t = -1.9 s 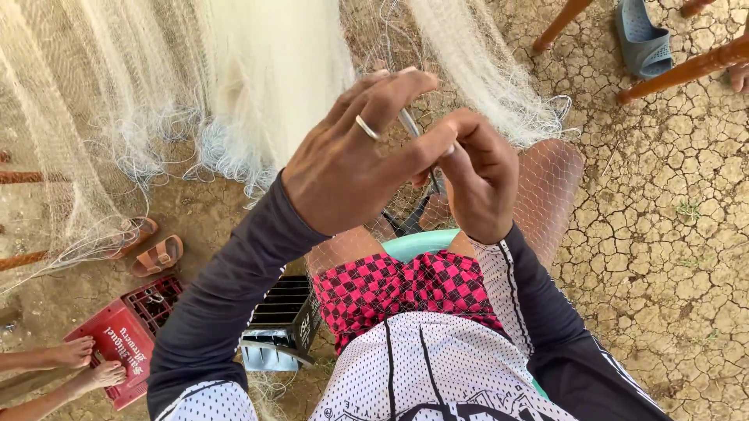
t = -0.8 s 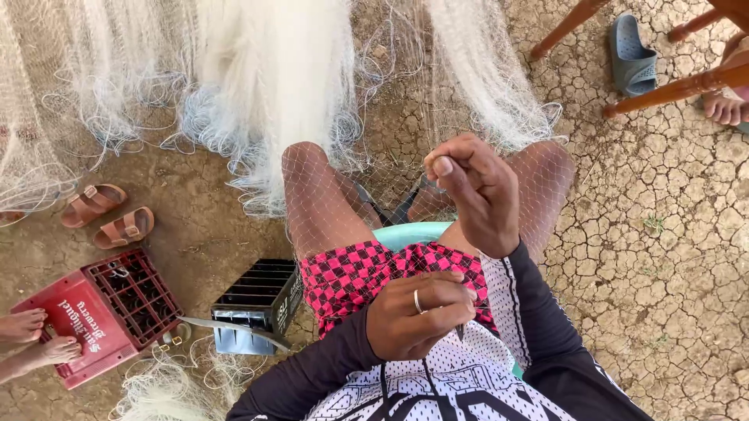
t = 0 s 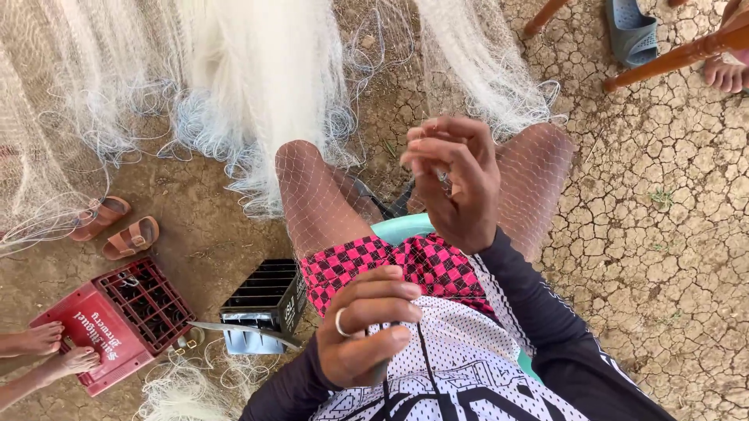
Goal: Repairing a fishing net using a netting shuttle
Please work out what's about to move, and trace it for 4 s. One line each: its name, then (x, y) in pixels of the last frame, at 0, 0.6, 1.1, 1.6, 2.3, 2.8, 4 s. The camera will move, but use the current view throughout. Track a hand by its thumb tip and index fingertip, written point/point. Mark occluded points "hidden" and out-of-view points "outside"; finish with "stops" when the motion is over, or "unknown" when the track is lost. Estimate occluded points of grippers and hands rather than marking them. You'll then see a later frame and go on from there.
dark slim netting shuttle: (384, 360) (347, 345) (356, 346) (360, 352) (419, 359) (376, 156) (256, 179)
left hand: (402, 337)/(407, 334) (362, 329)/(370, 323) (373, 325)/(382, 319) (374, 329)/(384, 324) (417, 355)/(439, 337) (362, 161)/(375, 155) (246, 179)/(240, 161)
right hand: (419, 155)/(412, 150) (417, 156)/(430, 143) (425, 145)/(432, 141) (424, 140)/(433, 132) (430, 159)/(405, 154) (415, 157)/(407, 157) (423, 158)/(417, 151)

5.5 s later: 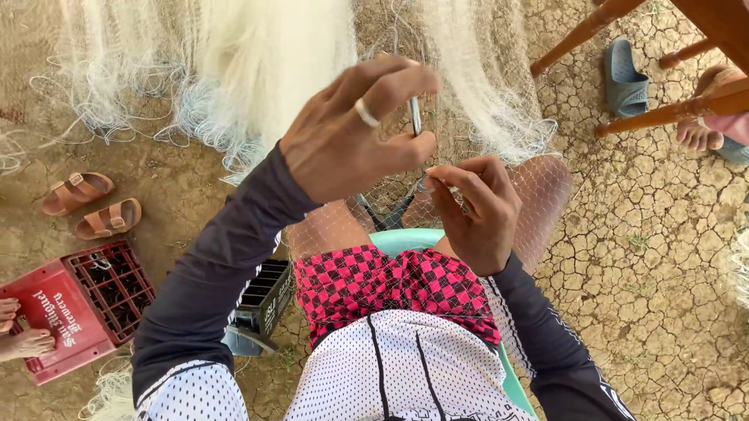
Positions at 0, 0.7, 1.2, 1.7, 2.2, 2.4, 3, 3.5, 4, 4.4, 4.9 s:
dark slim netting shuttle: (415, 115) (367, 305) (372, 252) (377, 201) (382, 151) (381, 150) (379, 146) (380, 147) (380, 148) (368, 141) (244, 186)
white mesh fishing net: (451, 145) (426, 148) (429, 137) (435, 139) (435, 139) (435, 140) (432, 140) (433, 141) (432, 140) (433, 136) (430, 134)
left hand: (426, 141)/(423, 97) (399, 298)/(400, 306) (423, 324)/(432, 323) (365, 169)/(383, 159) (393, 147)/(404, 141) (392, 145)/(403, 141) (389, 139)/(400, 132) (387, 139)/(398, 132) (389, 142)/(399, 132) (395, 157)/(403, 142) (232, 184)/(240, 175)
right hand: (431, 178)/(434, 170) (419, 176)/(423, 171) (424, 174)/(426, 154) (438, 162)/(437, 165) (439, 164)/(439, 168) (438, 165)/(436, 172) (434, 166)/(433, 172) (433, 166)/(432, 171) (432, 165)/(432, 169) (424, 159)/(428, 162) (417, 158)/(422, 146)

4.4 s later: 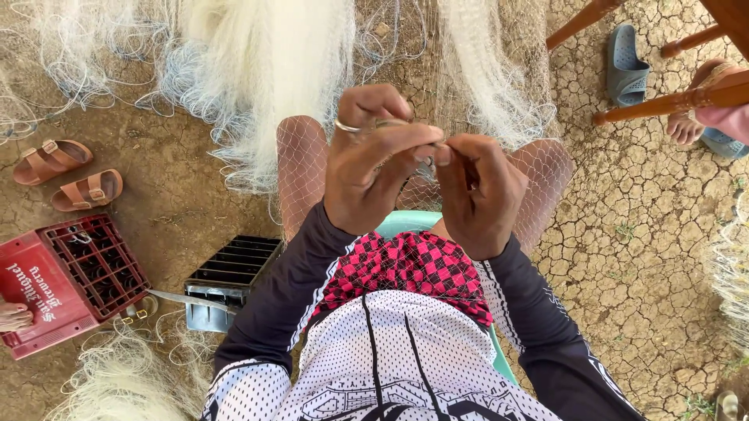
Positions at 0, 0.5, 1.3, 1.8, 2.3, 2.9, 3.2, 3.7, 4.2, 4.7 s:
dark slim netting shuttle: (392, 125) (266, 166) (320, 226) (340, 248) (365, 249) (382, 251) (389, 249) (402, 209) (416, 163) (432, 110)
white mesh fishing net: (454, 124) (449, 122) (434, 126) (425, 135) (429, 137) (430, 137) (429, 138) (439, 132) (451, 106) (465, 107)
left hand: (419, 144)/(431, 129) (253, 163)/(262, 153) (271, 234)/(295, 239) (334, 251)/(350, 241) (362, 250)/(379, 243) (377, 251)/(396, 246) (387, 251)/(404, 244) (414, 308)/(436, 315) (421, 283)/(440, 294) (418, 115)/(433, 102)
right hand: (444, 148)/(446, 151) (433, 147)/(439, 135) (428, 158)/(427, 143) (427, 167)/(418, 157) (431, 172)/(420, 164) (431, 172)/(422, 164) (427, 174)/(420, 168) (425, 166)/(442, 154) (436, 140)/(434, 115) (460, 135)/(444, 122)

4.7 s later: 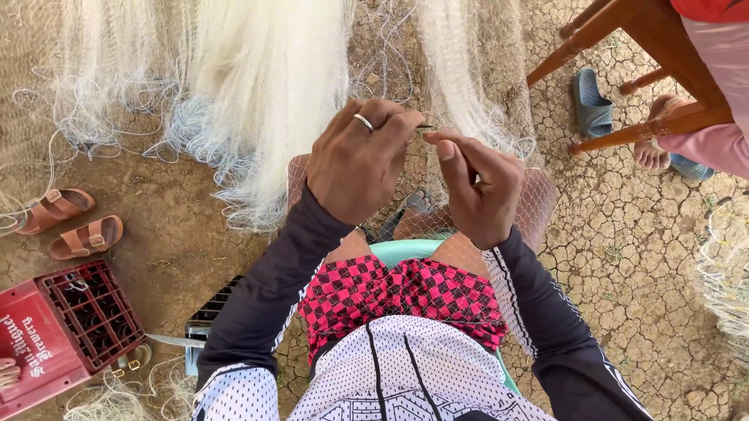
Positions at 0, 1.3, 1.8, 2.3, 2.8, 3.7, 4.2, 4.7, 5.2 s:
dark slim netting shuttle: (419, 126) (388, 159) (389, 122) (417, 136) (406, 134) (366, 127) (317, 178) (263, 236) hidden
white mesh fishing net: (447, 122) (455, 125) (457, 127) (460, 130) (457, 128) stops
left hand: (408, 132)/(419, 119) (395, 166)/(420, 170) (390, 119)/(411, 121) (416, 135)/(415, 132) (421, 142)/(421, 134) (344, 119)/(351, 109) (352, 250)/(367, 240) (274, 238)/(280, 237) (387, 257)/(400, 249)
right hand: (445, 145)/(430, 137) (439, 147)/(425, 136) (443, 148)/(425, 142) (441, 151)/(425, 144) (442, 148)/(425, 144) (423, 155)/(416, 140) (422, 154)/(417, 138) (418, 156)/(416, 139) (431, 162)/(441, 132)

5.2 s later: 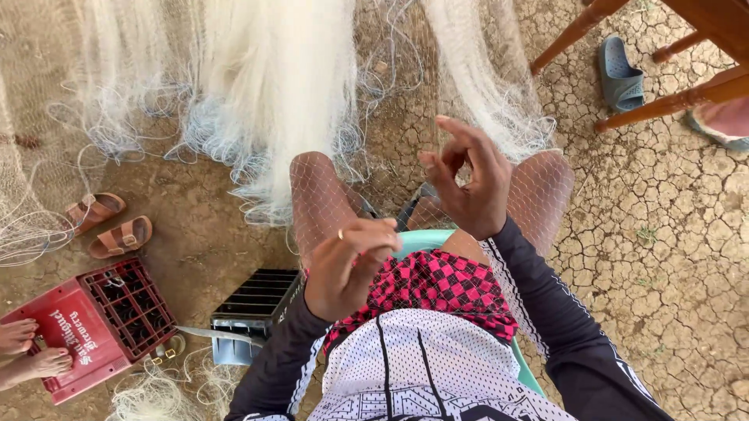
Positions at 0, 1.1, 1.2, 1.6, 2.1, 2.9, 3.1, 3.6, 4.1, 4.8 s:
dark slim netting shuttle: hidden hidden hidden hidden hidden (417, 92) (386, 87) (416, 199) (420, 215) (402, 168)
white mesh fishing net: (451, 115) (439, 112) (441, 112) (465, 106) (474, 108) (483, 108) (487, 107) (461, 110) (440, 112) (430, 110)
left hand: (387, 255)/(401, 245) (411, 276)/(420, 270) (415, 277)/(426, 272) (415, 265)/(427, 260) (406, 245)/(418, 238) (407, 95)/(417, 83) (415, 98)/(439, 91) (443, 219)/(447, 224) (445, 252)/(455, 253) (429, 241)/(446, 243)
right hand: (430, 154)/(439, 121) (427, 126)/(405, 78) (426, 123)/(412, 72) (409, 129)/(427, 68) (419, 117)/(417, 91) (435, 103)/(435, 95) (430, 110)/(430, 100) (431, 123)/(427, 118) (423, 138)/(411, 138) (410, 141)/(405, 140)

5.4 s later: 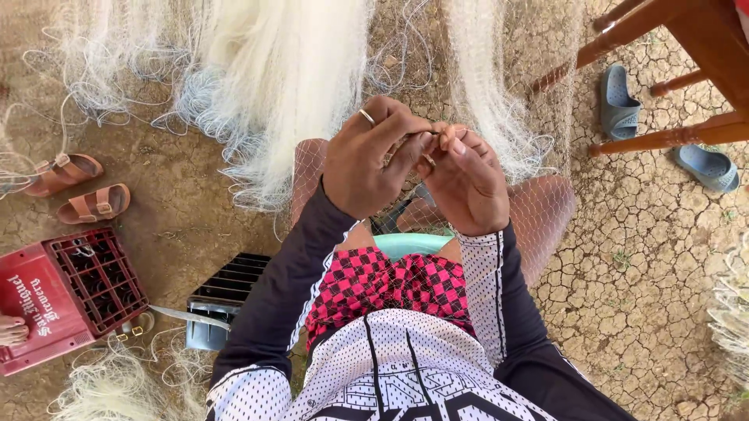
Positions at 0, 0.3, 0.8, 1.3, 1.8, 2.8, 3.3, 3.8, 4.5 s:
dark slim netting shuttle: (419, 133) (419, 134) (425, 132) (407, 124) hidden hidden hidden hidden (448, 126)
white mesh fishing net: (466, 119) (472, 122) (486, 122) (495, 125) (503, 129) (486, 140) (486, 139) (487, 132) (493, 119)
left hand: (424, 134)/(432, 132) (434, 138)/(440, 128) (445, 143)/(445, 122) (401, 142)/(402, 126) (362, 268)/(375, 269) (396, 295)/(406, 292) (406, 298)/(416, 293) (442, 298)/(453, 292) (436, 128)/(444, 119)
right hand: (454, 145)/(448, 148) (448, 145)/(443, 143) (455, 133)/(445, 131) (439, 129)/(435, 127) (474, 141)/(449, 149) (449, 179)/(436, 180) (442, 183)/(438, 179) (433, 177)/(444, 172) (468, 140)/(462, 145)

